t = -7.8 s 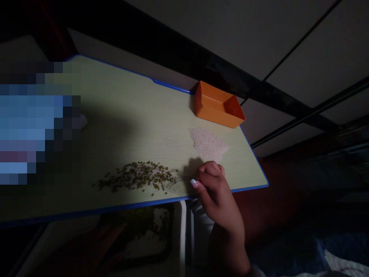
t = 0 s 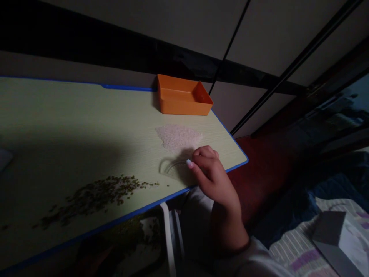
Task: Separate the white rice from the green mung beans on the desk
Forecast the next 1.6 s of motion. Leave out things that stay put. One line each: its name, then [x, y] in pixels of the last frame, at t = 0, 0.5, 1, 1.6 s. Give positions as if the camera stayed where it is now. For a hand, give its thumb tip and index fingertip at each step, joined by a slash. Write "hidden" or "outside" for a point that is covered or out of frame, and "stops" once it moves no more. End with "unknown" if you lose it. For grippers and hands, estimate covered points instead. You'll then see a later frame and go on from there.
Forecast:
clear plastic scraper: [173, 167] [165, 186] [176, 176] [160, 181]
right hand: [188, 161]/[194, 176] [175, 179]/[185, 193] [188, 170]/[195, 185] [176, 173]/[184, 189]

